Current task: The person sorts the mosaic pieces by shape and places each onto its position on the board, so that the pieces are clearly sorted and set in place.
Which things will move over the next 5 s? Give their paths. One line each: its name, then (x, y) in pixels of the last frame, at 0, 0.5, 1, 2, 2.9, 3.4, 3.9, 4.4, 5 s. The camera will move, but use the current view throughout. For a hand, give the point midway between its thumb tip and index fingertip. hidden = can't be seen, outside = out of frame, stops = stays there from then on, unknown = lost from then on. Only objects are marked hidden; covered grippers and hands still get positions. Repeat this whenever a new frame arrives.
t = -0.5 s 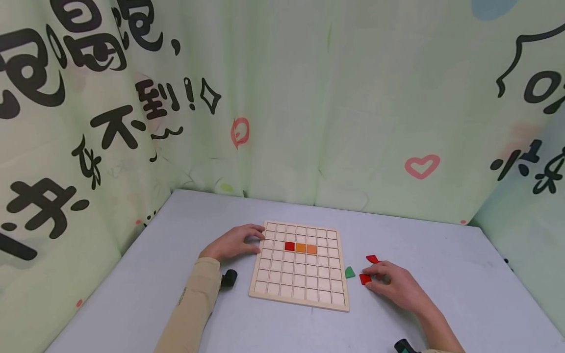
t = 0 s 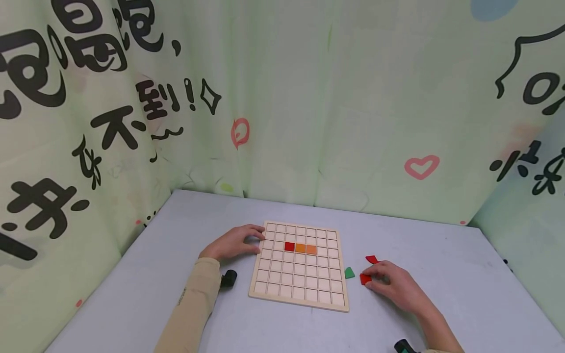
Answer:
red square tile: (365, 279) (366, 268) (362, 261) (340, 251) (326, 252) stops
right hand: (370, 276) (371, 267) (367, 260) (346, 249) (333, 249) stops

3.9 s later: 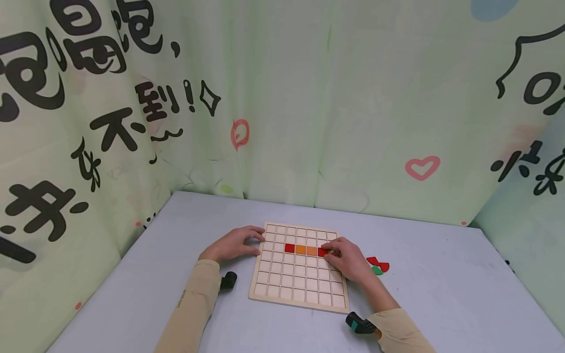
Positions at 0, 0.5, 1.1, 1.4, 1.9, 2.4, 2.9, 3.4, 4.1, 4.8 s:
right hand: (330, 249) (332, 249) (332, 249) (332, 250) (334, 250) (340, 250) (344, 250) (366, 256) (383, 270) (379, 271)

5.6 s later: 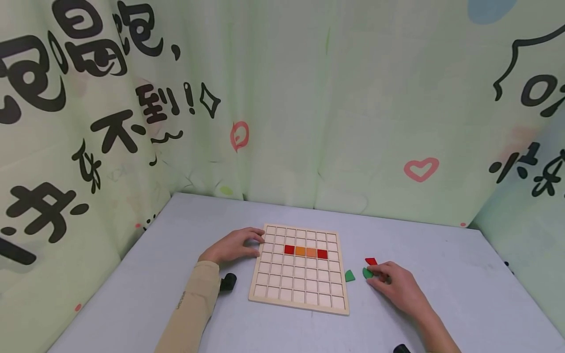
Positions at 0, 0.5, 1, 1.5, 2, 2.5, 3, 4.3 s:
green quarter-circle tile: (367, 273) (355, 260) (328, 253) (305, 252) (292, 255) stops
right hand: (374, 273) (362, 259) (336, 253) (311, 252) (300, 255) stops

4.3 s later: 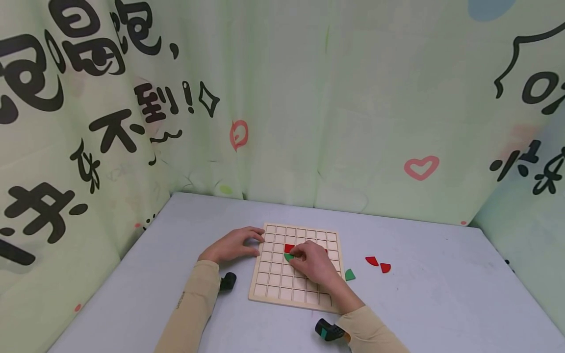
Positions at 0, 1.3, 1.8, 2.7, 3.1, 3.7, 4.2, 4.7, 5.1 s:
right hand: (297, 256) (298, 256) (304, 254) (349, 253) (363, 259) (363, 266) (357, 271) stops

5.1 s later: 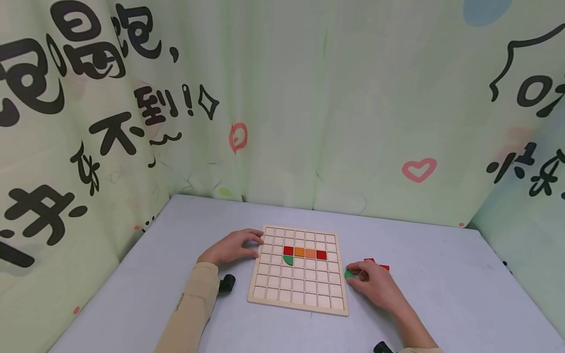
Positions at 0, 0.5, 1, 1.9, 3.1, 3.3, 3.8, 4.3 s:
green quarter-circle tile: (349, 275) (352, 273) (352, 272) (352, 266) (318, 263) (313, 264) (302, 264) (299, 262)
right hand: (354, 272) (356, 271) (355, 272) (357, 263) (323, 262) (319, 263) (309, 263) (306, 262)

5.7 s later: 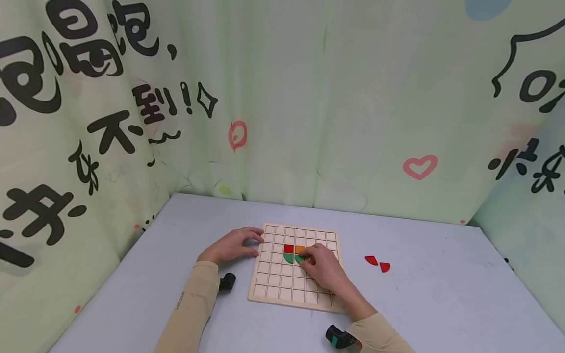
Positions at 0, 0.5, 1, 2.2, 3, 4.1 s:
right hand: (307, 258) (307, 258) (313, 256) (366, 250) (377, 255) (377, 258)

